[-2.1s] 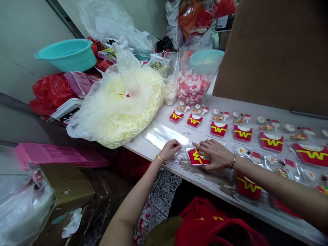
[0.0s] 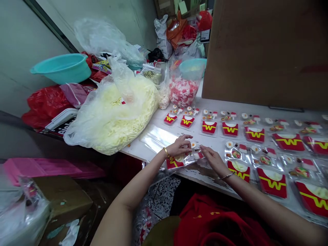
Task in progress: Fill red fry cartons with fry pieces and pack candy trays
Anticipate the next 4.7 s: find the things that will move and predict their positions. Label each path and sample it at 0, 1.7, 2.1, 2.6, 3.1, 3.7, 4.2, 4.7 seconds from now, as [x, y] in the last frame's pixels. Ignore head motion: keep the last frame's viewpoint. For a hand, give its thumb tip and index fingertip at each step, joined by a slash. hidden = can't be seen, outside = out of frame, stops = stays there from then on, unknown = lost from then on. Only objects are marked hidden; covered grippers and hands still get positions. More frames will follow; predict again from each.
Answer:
candy tray with red fry carton: [183, 158] outside stops
candy tray with red fry carton: [238, 163] [238, 163] [226, 157] [215, 155] [212, 162] [209, 162] [208, 161] [212, 160]
clear plastic sleeve: [177, 162] outside stops
clear plastic sleeve: hidden [163, 140] [163, 140] [169, 145] [174, 149] [175, 143] [176, 142] [185, 152]
left hand: [192, 151]/[190, 151] [179, 140]/[177, 141] [176, 146]/[175, 147] [187, 149]/[185, 151] [192, 149]/[190, 153] [190, 158]/[192, 153] [185, 163]/[184, 166] [200, 162]/[202, 156]
right hand: [202, 148]/[197, 147] outside [225, 170]/[224, 169] [213, 168]/[201, 146] [209, 175]/[198, 150] [201, 175]/[195, 152] [198, 171]/[196, 149] [202, 172]/[200, 152]

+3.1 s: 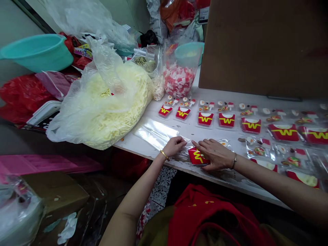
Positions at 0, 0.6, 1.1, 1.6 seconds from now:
clear plastic sleeve: [168, 142] [169, 136] [170, 135] [180, 145]
left hand: [187, 142]/[184, 146] [184, 152]/[187, 146] [180, 156]/[178, 160] [194, 155]/[197, 150]
right hand: [203, 168]/[193, 143] [195, 168]/[190, 145] [192, 164]/[190, 142] [196, 165]/[194, 145]

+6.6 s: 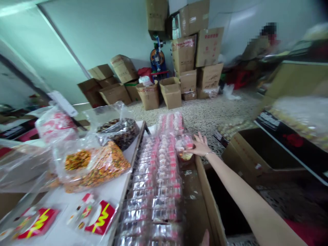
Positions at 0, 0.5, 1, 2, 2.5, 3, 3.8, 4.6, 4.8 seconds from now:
candy tray with red fry carton: [184, 146] [183, 147] [190, 161] hidden hidden hidden hidden hidden hidden
clear plastic sleeve: [184, 146] [183, 147] [190, 161] hidden hidden hidden hidden hidden hidden
right hand: [186, 151]/[189, 141] [185, 154]/[192, 137] [187, 160]/[194, 140] unknown

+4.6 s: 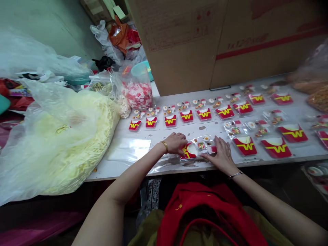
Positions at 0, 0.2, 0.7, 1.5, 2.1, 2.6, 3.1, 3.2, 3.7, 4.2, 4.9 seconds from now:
candy tray with red fry carton: [197, 148] [195, 148] [185, 162] outside [310, 135] [302, 131] hidden hidden hidden hidden hidden
candy tray with red fry carton: [241, 139] [241, 139] [241, 139] [236, 137] [173, 150] [173, 150] [173, 150] [173, 150] [173, 150] [174, 153] [171, 156]
candy tray with red fry carton: [270, 140] [270, 140] [270, 140] [278, 133] [241, 137] [205, 141] [205, 150] [204, 152] [196, 150] [204, 143] [204, 143]
candy tray with red fry carton: [287, 128] [287, 128] [287, 128] [287, 128] [263, 137] [223, 137] [224, 140] stops
clear plastic sleeve: [187, 152] [188, 153] [184, 165] outside [325, 136] [311, 131] hidden hidden hidden hidden hidden
clear plastic sleeve: [131, 149] [131, 149] [131, 149] [131, 149] [131, 149] [131, 149] [131, 149] [131, 149] [131, 152] [132, 152] [136, 156]
left hand: [185, 156]/[186, 147] [185, 152]/[183, 152] [201, 138]/[198, 141] [280, 134]/[282, 122] [282, 160]/[284, 144] [227, 156]/[235, 143] [155, 148]/[156, 146] [145, 150]/[145, 149] [145, 151]/[143, 151] [145, 150]/[145, 152] [149, 152]/[149, 156]
right hand: [202, 155]/[215, 137] [205, 149]/[210, 139] [202, 147]/[202, 149] outside [320, 114]/[307, 118] [298, 114]/[289, 120] [222, 143]/[214, 134] [209, 153]/[199, 146] [199, 184]/[179, 163] [184, 153]/[165, 152] [171, 166]/[156, 152]

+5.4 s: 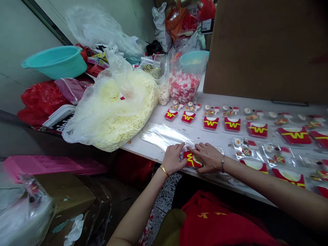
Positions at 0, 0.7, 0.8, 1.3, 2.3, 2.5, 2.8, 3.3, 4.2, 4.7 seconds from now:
candy tray with red fry carton: [200, 158] [199, 158] [200, 157] [202, 155] [199, 168] [218, 166] outside hidden hidden hidden
candy tray with red fry carton: [250, 160] [250, 160] [250, 160] [250, 160] [250, 160] [250, 160] [250, 160] [250, 160] [233, 161] [226, 164]
clear plastic sleeve: [169, 138] [171, 138] [171, 137] [176, 147] [201, 172] [222, 171] outside hidden hidden hidden
clear plastic sleeve: hidden hidden hidden hidden [161, 135] [161, 135] [161, 135] [161, 135] [174, 142] [177, 142]
left hand: [186, 158]/[187, 144] [178, 155]/[177, 154] [178, 157]/[176, 160] [192, 161]/[192, 157] [218, 143]/[212, 144] [224, 129]/[217, 132] [232, 133]/[229, 125] [188, 135]/[187, 136] [201, 150]/[199, 151] [208, 152]/[205, 154]
right hand: [199, 170]/[188, 148] [195, 170]/[189, 147] [194, 168]/[190, 145] [196, 169]/[191, 143] [221, 151]/[233, 140] [222, 151]/[229, 140] outside unknown

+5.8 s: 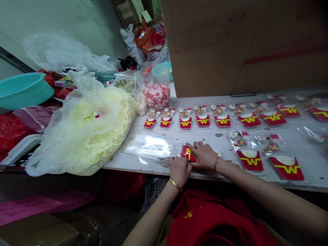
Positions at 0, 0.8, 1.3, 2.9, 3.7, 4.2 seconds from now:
candy tray with red fry carton: [199, 154] [201, 151] [187, 160] hidden hidden hidden
candy tray with red fry carton: [247, 152] [247, 152] [247, 152] hidden [210, 157] [208, 166]
clear plastic sleeve: [159, 150] [190, 153] [183, 164] hidden hidden hidden
clear plastic sleeve: hidden [147, 146] [147, 146] [147, 146] [159, 149] [175, 146]
left hand: [187, 163]/[186, 166] [188, 153]/[186, 151] [210, 146]/[206, 147] [182, 149]/[182, 146] [183, 152]/[182, 154] [192, 161]/[191, 156]
right hand: [191, 163]/[187, 143] [209, 157]/[223, 145] [204, 157]/[204, 148] unknown

